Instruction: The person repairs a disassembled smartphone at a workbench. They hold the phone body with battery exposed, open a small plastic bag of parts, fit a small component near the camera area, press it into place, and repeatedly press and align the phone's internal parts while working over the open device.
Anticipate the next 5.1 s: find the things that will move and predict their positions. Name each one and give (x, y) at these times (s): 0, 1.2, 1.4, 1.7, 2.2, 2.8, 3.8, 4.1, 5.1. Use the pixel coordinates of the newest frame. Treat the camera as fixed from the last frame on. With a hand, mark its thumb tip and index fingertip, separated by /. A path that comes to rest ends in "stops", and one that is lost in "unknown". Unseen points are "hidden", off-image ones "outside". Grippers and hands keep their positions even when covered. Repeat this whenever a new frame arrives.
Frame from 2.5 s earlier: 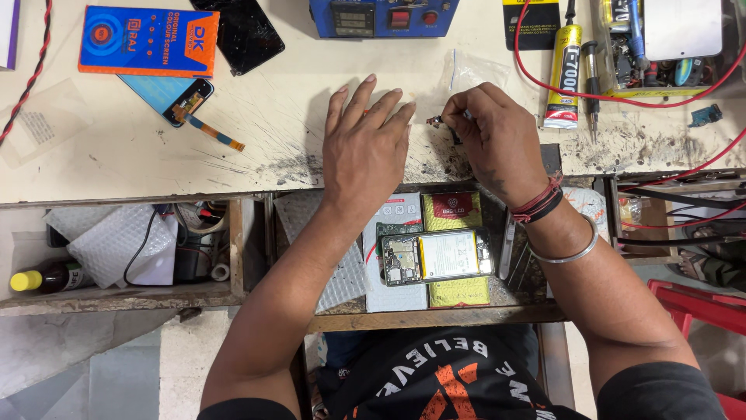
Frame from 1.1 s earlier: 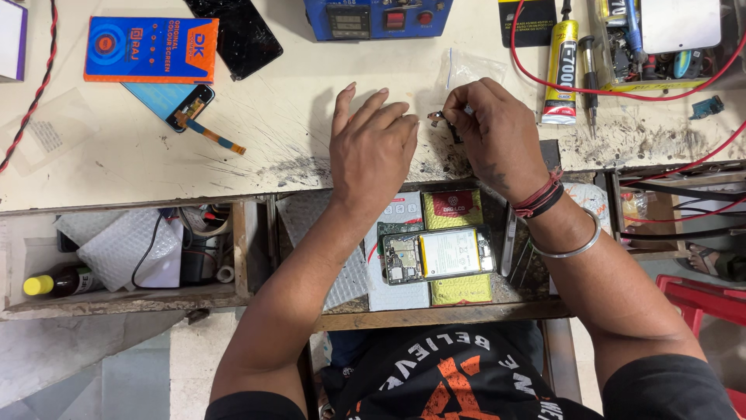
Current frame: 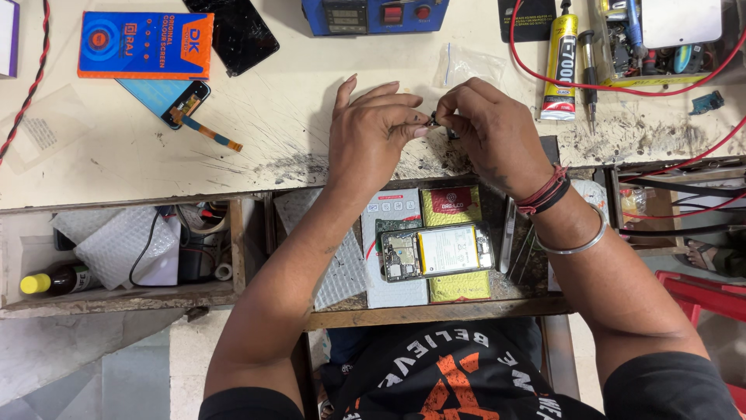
left hand: (425, 131)/(424, 122) (425, 123)/(426, 117) (427, 124)/(427, 118) (427, 124)/(426, 119) (416, 118)/(414, 117) (408, 118)/(414, 103) (431, 131)/(423, 59) (428, 135)/(422, 66) (419, 135)/(414, 66)
right hand: (448, 120)/(445, 112) (444, 117)/(444, 111) (446, 117)/(444, 110) (444, 118)/(444, 111) (445, 125)/(443, 115) (455, 117)/(453, 110) (450, 123)/(446, 101) (444, 131)/(436, 107) (448, 136)/(428, 110)

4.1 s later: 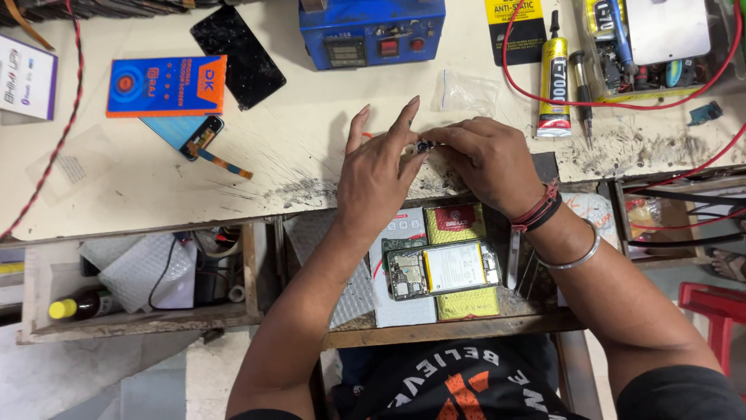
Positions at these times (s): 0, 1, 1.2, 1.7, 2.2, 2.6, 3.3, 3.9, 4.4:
small black camera module: (424, 146) (416, 145) (416, 145) (415, 145) (412, 145) stops
left hand: (425, 158)/(414, 97) (417, 158)/(407, 97) (415, 158)/(407, 96) (414, 157)/(412, 97) (413, 155)/(404, 95) (409, 153)/(394, 96) stops
right hand: (439, 154)/(431, 132) (444, 159)/(423, 135) (442, 162)/(424, 135) (441, 165)/(438, 152) (427, 150)/(429, 142) (431, 133)/(433, 128) (431, 137)/(431, 130) (430, 133)/(431, 125) (420, 139)/(417, 134)

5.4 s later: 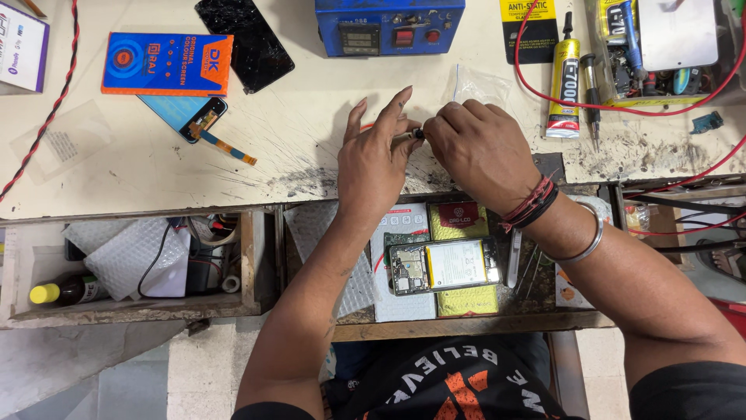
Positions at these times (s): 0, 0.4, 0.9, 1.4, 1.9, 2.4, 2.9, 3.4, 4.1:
right hand: (431, 140)/(436, 135) (438, 130)/(441, 123) (443, 127)/(443, 122) (430, 132)/(435, 126) (429, 133)/(432, 127) (445, 126)/(447, 122) (453, 131)/(440, 121) (435, 129)/(441, 121) (436, 137)/(441, 130)

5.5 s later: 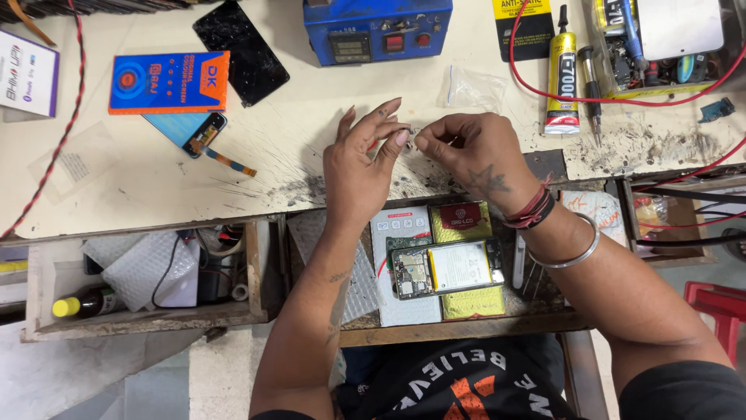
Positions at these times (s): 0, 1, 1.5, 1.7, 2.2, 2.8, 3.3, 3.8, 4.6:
small black camera module: (409, 141) (404, 131) (398, 129) (398, 130) (437, 191) (457, 244) (406, 278) (383, 289) (382, 287)
left hand: (410, 133)/(401, 102) (408, 136)/(394, 98) (404, 137)/(384, 96) (404, 140)/(384, 98) (437, 197)/(425, 165) (429, 258)/(417, 230) (400, 308)/(380, 244) (396, 308)/(374, 247) (395, 307)/(371, 246)
right hand: (421, 140)/(424, 139) (420, 131)/(420, 133) (434, 138)/(428, 133) (439, 135)/(431, 126) (460, 191)/(450, 178) (467, 240)/(469, 238) (419, 277)/(419, 272) (392, 287)/(391, 279) (398, 282)/(392, 269)

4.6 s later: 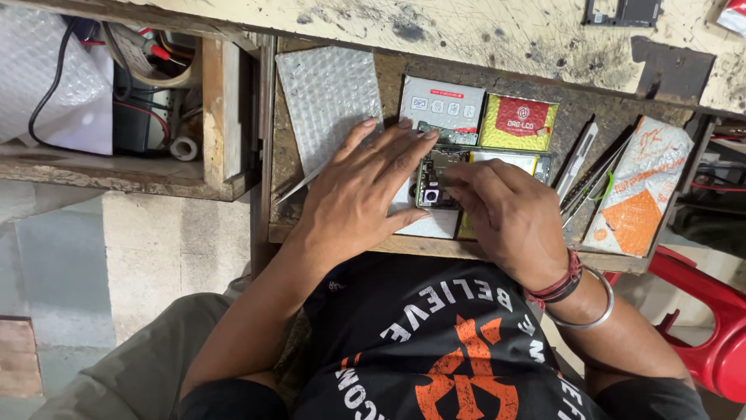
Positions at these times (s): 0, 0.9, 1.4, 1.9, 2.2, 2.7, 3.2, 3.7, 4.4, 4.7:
right hand: (452, 192)/(450, 172) (462, 216)/(434, 179) (454, 226)/(432, 181) (456, 234)/(435, 191) (458, 228)/(436, 192) (450, 206)/(436, 177) (445, 193)/(435, 178) stops

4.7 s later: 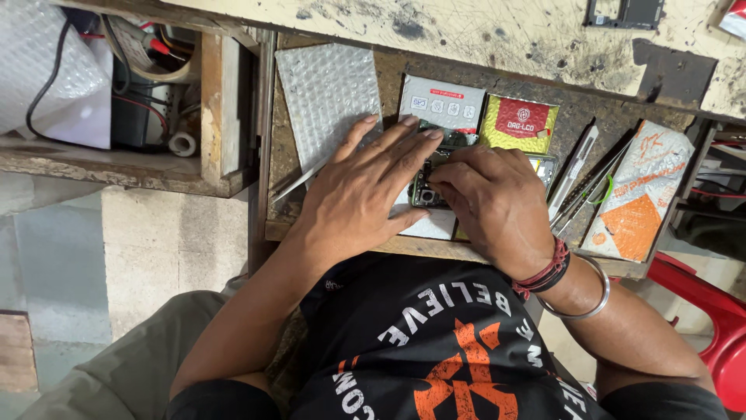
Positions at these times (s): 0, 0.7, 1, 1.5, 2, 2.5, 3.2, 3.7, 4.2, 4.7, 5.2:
opened smartphone with exposed battery: (484, 180) (484, 180) (485, 187) (497, 196) (468, 262) (457, 291) (459, 293) (459, 295) (460, 297) stops
small black camera module: (427, 196) (427, 196) (427, 196) (445, 181) (481, 186) (501, 219) (501, 217) (500, 219) (500, 222) (497, 226) (497, 228)
left hand: (427, 217)/(435, 130) (431, 220)/(439, 136) (432, 223)/(452, 148) (466, 239)/(479, 130) (496, 259)/(505, 212) (502, 274)/(511, 216) (498, 273)/(507, 213) (496, 272)/(508, 214) (497, 274)/(506, 215) (505, 250)/(497, 237) (506, 249)/(494, 246)
right hand: (437, 191)/(437, 176) (455, 192)/(457, 170) (491, 194)/(500, 144) (529, 213)/(522, 188) (530, 271)/(535, 214) (567, 257)/(564, 237) (557, 261)/(546, 231) (554, 258)/(544, 233) (560, 267)/(545, 234) (556, 268)/(538, 240) (548, 268)/(531, 243)

